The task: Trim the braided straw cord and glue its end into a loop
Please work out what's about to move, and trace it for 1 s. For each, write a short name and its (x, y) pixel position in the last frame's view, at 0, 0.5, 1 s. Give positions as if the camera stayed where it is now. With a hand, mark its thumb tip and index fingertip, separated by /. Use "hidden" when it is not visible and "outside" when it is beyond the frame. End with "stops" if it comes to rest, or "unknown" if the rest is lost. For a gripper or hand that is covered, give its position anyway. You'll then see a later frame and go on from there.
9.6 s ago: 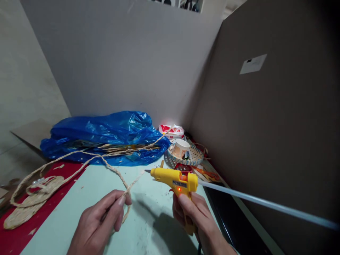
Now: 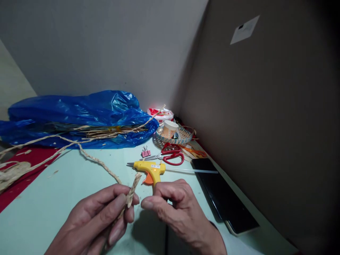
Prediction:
right hand: (141, 199)/(172, 218) (136, 212)/(149, 219) (137, 208)/(164, 231)

